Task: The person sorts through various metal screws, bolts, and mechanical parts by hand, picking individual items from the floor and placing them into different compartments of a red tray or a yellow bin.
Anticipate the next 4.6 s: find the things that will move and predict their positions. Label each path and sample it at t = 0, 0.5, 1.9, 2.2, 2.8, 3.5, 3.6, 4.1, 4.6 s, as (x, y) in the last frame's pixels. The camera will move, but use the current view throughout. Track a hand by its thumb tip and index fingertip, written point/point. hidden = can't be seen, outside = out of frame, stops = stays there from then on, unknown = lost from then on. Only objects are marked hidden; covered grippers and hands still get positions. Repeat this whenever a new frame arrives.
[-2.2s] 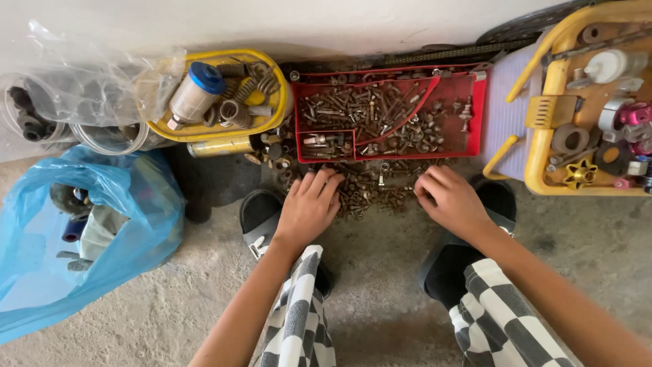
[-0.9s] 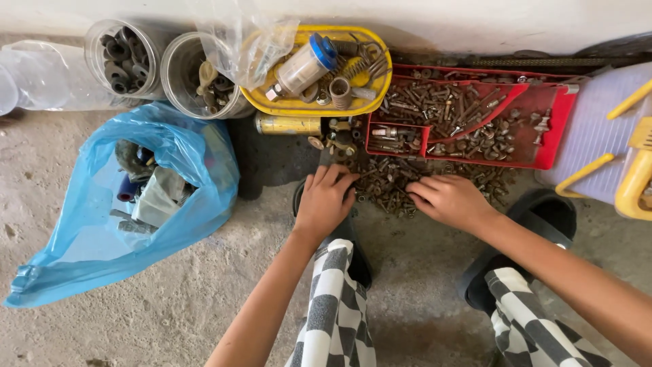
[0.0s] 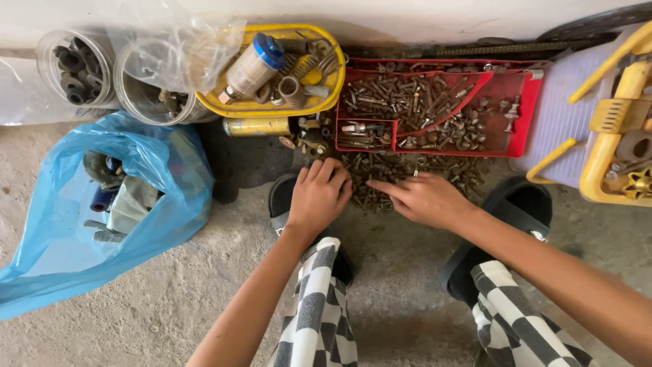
left hand: (347, 183)/(344, 176) (360, 178)/(357, 171) (361, 184)/(358, 174) (363, 186)/(363, 169) (372, 184)/(370, 175) (389, 188)/(395, 173) (389, 187)/(393, 175) (367, 185)/(372, 178) (355, 174)/(360, 159)
right hand: (396, 198)/(370, 179) (444, 202)/(435, 189) (404, 174)/(402, 166) (403, 180)/(410, 170) (430, 204)/(440, 192) (424, 169)/(418, 152) (418, 172)/(421, 158) (422, 173)/(426, 164) (415, 195)/(420, 184)

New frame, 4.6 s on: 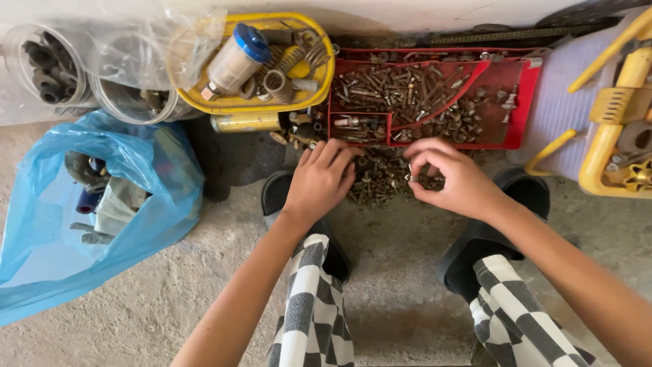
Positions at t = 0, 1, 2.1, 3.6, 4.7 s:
small dark bolt: (412, 178) (375, 149) (360, 151) hidden hidden
left hand: (350, 166)/(354, 151) (360, 155)/(358, 140) (358, 161)/(356, 143) (357, 157)/(361, 141) (335, 188)/(328, 164)
right hand: (411, 187)/(417, 176) (386, 159)/(386, 145) (362, 156)/(373, 147) (468, 196)/(482, 170) (464, 184)/(466, 168)

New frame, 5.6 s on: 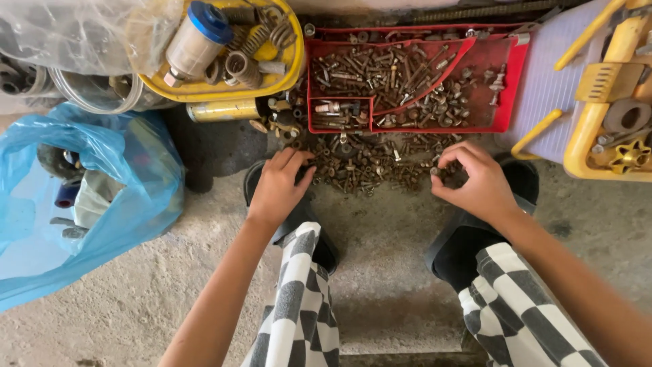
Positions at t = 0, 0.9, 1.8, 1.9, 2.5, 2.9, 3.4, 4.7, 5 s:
large metal ring washer: hidden hidden (295, 150) (293, 133) (278, 61) (271, 53) stops
left hand: (312, 170)/(309, 158) (297, 159)/(300, 147) (306, 158)/(294, 149) (300, 147)/(285, 139) (283, 66)/(264, 51) (286, 113)/(283, 96) (337, 181)/(339, 162) (336, 174)/(337, 165) (348, 182)/(343, 163)
right hand: (434, 179)/(445, 166) (461, 198)/(455, 177) (438, 204)/(426, 186) (463, 186)/(458, 172) (417, 186)/(420, 171) (442, 172)/(446, 157) (429, 179)/(429, 151) (391, 170)/(391, 161) (415, 167)/(415, 158)

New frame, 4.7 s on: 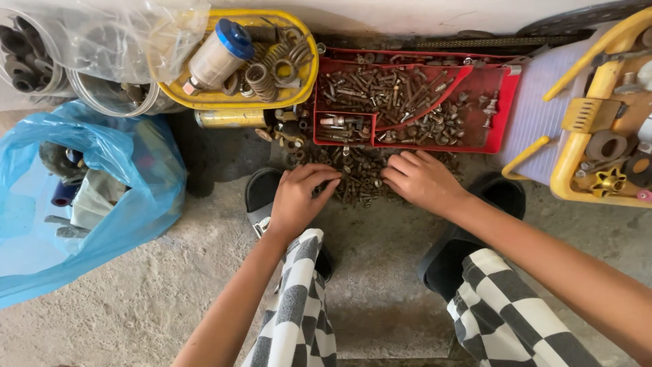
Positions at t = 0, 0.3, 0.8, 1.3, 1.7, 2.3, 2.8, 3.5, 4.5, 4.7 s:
small rusty screw: hidden (406, 174) (383, 190) (398, 163) (395, 172) (397, 166) hidden hidden (391, 76) (402, 90)
left hand: (335, 184)/(336, 176) (346, 192)/(342, 174) (381, 204)/(380, 184) (342, 177)/(338, 159) (271, 110)/(255, 92) (328, 103)/(313, 91) (478, 265)/(496, 267) (468, 211)/(474, 180) (561, 196)/(546, 155) (573, 266)/(572, 232)
right hand: (387, 183)/(387, 175) (409, 181)/(409, 173) (388, 193)/(381, 192) (405, 159)/(399, 163) (401, 172)/(396, 174) (403, 166)/(399, 165) (333, 232)/(340, 235) (319, 199)/(325, 212) (395, 69)/(389, 91) (409, 76)/(402, 96)

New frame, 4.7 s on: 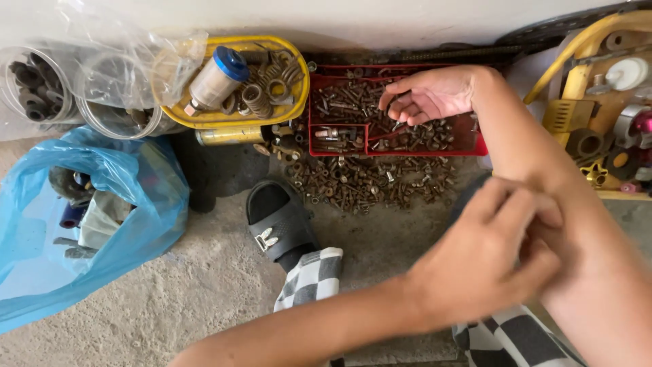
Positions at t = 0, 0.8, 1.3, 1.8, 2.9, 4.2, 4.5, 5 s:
rusty bolt: hidden hidden hidden hidden hidden (426, 181) (400, 199) (400, 202)
left hand: (547, 259)/(543, 226) (555, 225)/(548, 192) (553, 210)/(539, 168) (571, 277)/(541, 213) (449, 253)/(457, 232) (338, 200)/(342, 188) (399, 219)/(391, 182) (396, 213)/(394, 196)
right hand: (389, 88)/(384, 107) (388, 99)/(386, 115) (396, 92)/(393, 106) (399, 96)/(394, 111) (389, 109)/(385, 119) (430, 184)/(437, 177) (412, 210)/(408, 193) (412, 206)/(402, 194)

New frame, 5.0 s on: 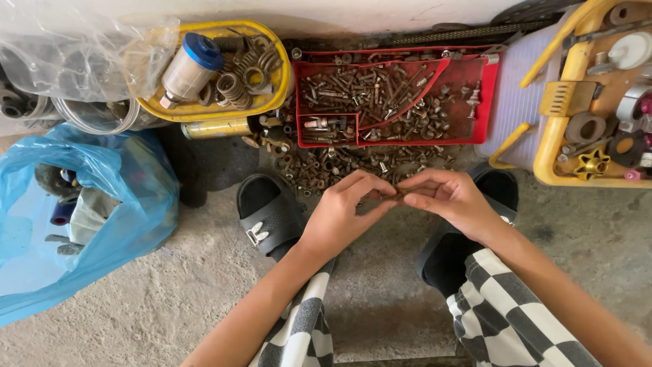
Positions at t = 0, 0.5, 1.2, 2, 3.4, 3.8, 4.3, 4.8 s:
rusty bolt: (397, 196) (381, 180) (422, 97) hidden hidden hidden hidden hidden
small metal washer: (401, 195) (426, 151) (459, 116) hidden hidden hidden hidden hidden
left hand: (392, 207)/(390, 190) (383, 186)/(381, 178) (408, 143)/(418, 101) (429, 152)/(428, 111) (310, 193)/(306, 184) (309, 189)/(305, 180) (315, 183)/(310, 169) (367, 217)/(365, 168)
right hand: (411, 200)/(401, 187) (437, 151)/(427, 150) (463, 121)/(460, 119) (461, 195)/(467, 169) (447, 196)/(452, 189) (443, 199)/(449, 193) (407, 184)/(404, 174) (365, 234)/(355, 211)

